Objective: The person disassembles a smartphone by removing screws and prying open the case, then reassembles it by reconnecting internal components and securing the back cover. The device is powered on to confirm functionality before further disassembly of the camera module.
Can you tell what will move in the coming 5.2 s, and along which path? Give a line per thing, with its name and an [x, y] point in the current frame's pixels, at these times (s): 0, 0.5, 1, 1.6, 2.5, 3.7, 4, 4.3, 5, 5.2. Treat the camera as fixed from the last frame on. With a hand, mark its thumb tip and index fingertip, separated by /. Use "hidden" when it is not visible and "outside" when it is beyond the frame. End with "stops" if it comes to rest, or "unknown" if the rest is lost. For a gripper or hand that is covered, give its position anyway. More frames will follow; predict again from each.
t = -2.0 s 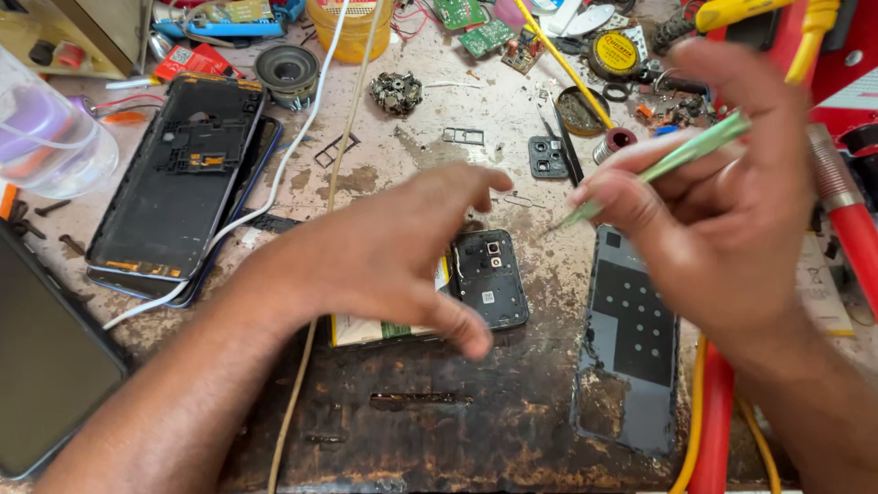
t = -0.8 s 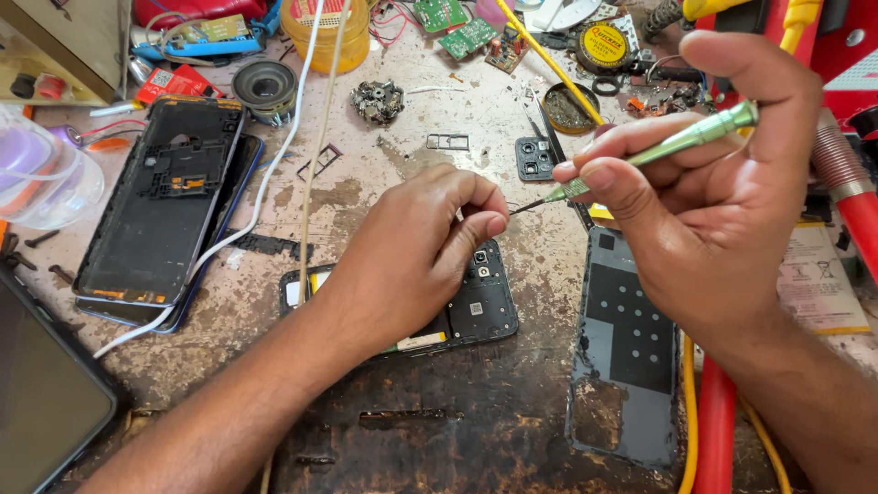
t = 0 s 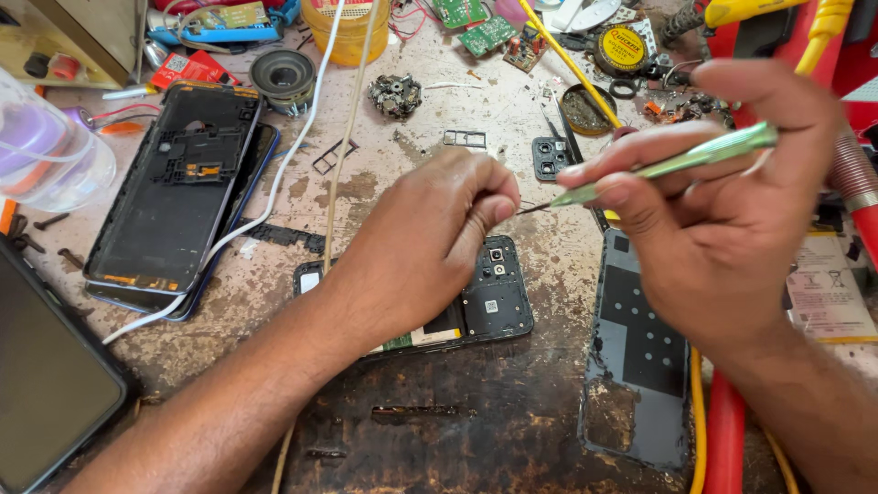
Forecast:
green precision screwdriver: [658, 169] [677, 166] [647, 165] [568, 173] [536, 191] [536, 186] [540, 191] [517, 222] [509, 228] [586, 125]
left hand: [503, 207]/[503, 207] [517, 211]/[510, 209] [499, 209]/[502, 204] [457, 241]/[484, 232] [474, 249]/[474, 195] [472, 248]/[474, 197] [472, 248]/[476, 198] [474, 254]/[500, 222] [468, 249]/[487, 207] [490, 208]/[487, 198]
right hand: [608, 176]/[714, 88] [622, 178]/[733, 96] [592, 186]/[695, 85] [528, 207]/[599, 79] [502, 217]/[522, 100] [512, 213]/[514, 112] [520, 221]/[512, 146] [531, 243]/[524, 211] [566, 227]/[527, 214] [582, 126]/[593, 92]

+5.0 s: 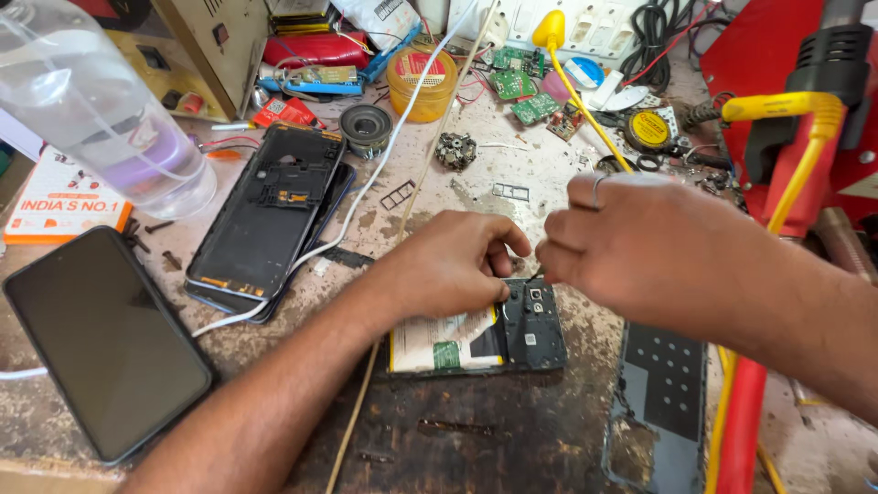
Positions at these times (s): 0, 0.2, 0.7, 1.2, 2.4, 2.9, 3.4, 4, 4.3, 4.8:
green precision screwdriver: [539, 272] [618, 190] [634, 225] [638, 223] [605, 275] [601, 267] [581, 278] [580, 280] [584, 278] [578, 288]
left hand: [496, 287]/[515, 251] [519, 252]/[517, 243] [538, 238]/[529, 236] [531, 268]/[525, 254] [519, 321]/[537, 312] [501, 305]/[534, 304] [509, 304]/[525, 294] [506, 311]/[510, 268] [514, 279]/[512, 263] [473, 256]/[499, 249]
right hand: [591, 276]/[556, 260] [615, 191]/[626, 164] [614, 224]/[636, 209] [630, 221]/[664, 184] [582, 292]/[613, 189] [575, 287]/[610, 190] [561, 296]/[575, 213] [557, 300]/[553, 209] [548, 306]/[555, 213] [560, 312]/[558, 222]

